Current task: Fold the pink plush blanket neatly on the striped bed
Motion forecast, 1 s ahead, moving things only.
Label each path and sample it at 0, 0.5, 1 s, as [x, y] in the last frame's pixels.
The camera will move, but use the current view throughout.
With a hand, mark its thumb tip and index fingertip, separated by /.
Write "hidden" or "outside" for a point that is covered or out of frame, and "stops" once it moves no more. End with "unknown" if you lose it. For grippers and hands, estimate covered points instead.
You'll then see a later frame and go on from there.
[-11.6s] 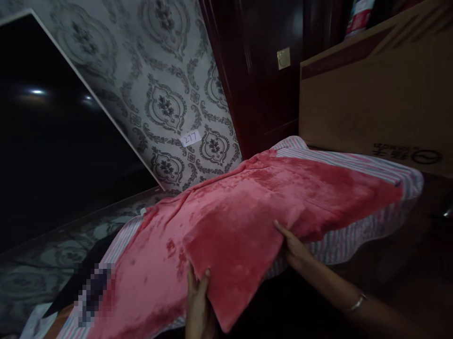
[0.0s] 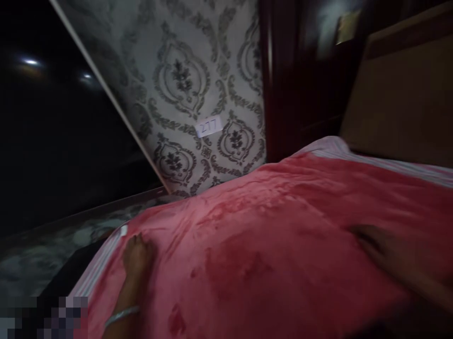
large pink plush blanket: [276, 250] [273, 230] [287, 219]
left hand: [148, 243]/[143, 236] [238, 217]/[232, 210] [234, 220]/[228, 212]
right hand: [360, 234]/[347, 234] [368, 210]/[353, 206] [345, 155]/[338, 151]

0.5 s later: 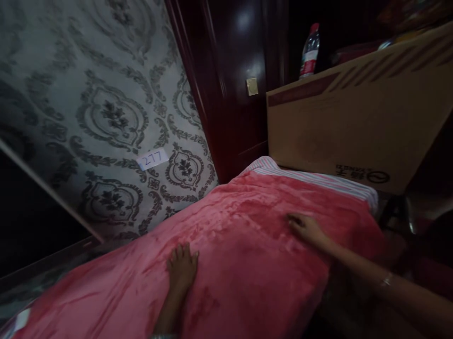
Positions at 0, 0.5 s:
large pink plush blanket: [226, 259] [240, 242]
right hand: [290, 221]/[283, 219] [274, 175]/[270, 172]

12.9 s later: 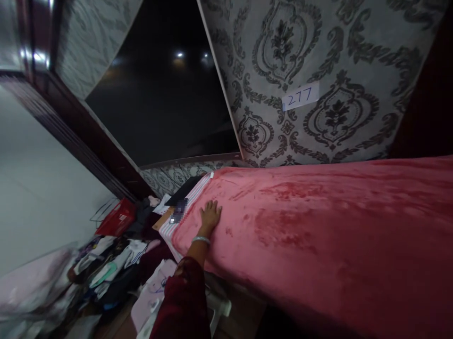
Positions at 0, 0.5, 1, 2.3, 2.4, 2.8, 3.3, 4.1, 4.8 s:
large pink plush blanket: [340, 231] [337, 242] [340, 243] [340, 245] [342, 246] [331, 240] [312, 232] [312, 231] [320, 233]
left hand: [219, 208]/[218, 202] [220, 206]/[223, 204] [220, 203]/[222, 205] [211, 198]/[213, 200] [212, 198]/[213, 200] [213, 200]/[218, 201] [214, 204]/[218, 202] [195, 198]/[198, 196] [203, 202]/[207, 200]

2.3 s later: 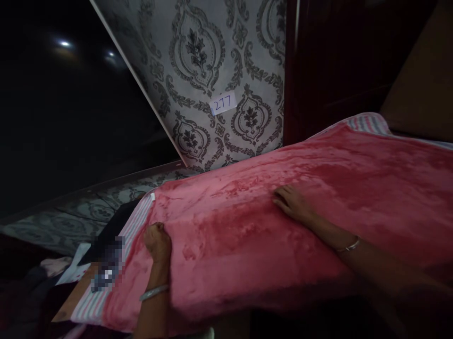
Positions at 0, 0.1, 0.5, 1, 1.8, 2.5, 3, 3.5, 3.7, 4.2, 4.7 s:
large pink plush blanket: [283, 221] [284, 222] [277, 220] [263, 220] [263, 219] [269, 218] [276, 218] [273, 220] [273, 221] [271, 224] [277, 223]
left hand: [159, 227]/[163, 228] [159, 227]/[163, 228] [163, 228]/[169, 227] [164, 233]/[170, 228] [135, 237]/[139, 231] [148, 236]/[153, 232] [139, 237]/[147, 229] [146, 247]/[149, 243] [153, 255]/[152, 248] [147, 254]/[150, 251] [117, 244]/[123, 240]
right hand: [273, 199]/[272, 197] [270, 203]/[269, 199] [275, 198]/[275, 202] [276, 201]/[275, 201] [276, 201]/[275, 200] [275, 200]/[275, 200] [280, 193]/[279, 195] [286, 190]/[287, 191] [287, 192]/[289, 192] [287, 194]/[288, 194] [284, 193]/[284, 193]

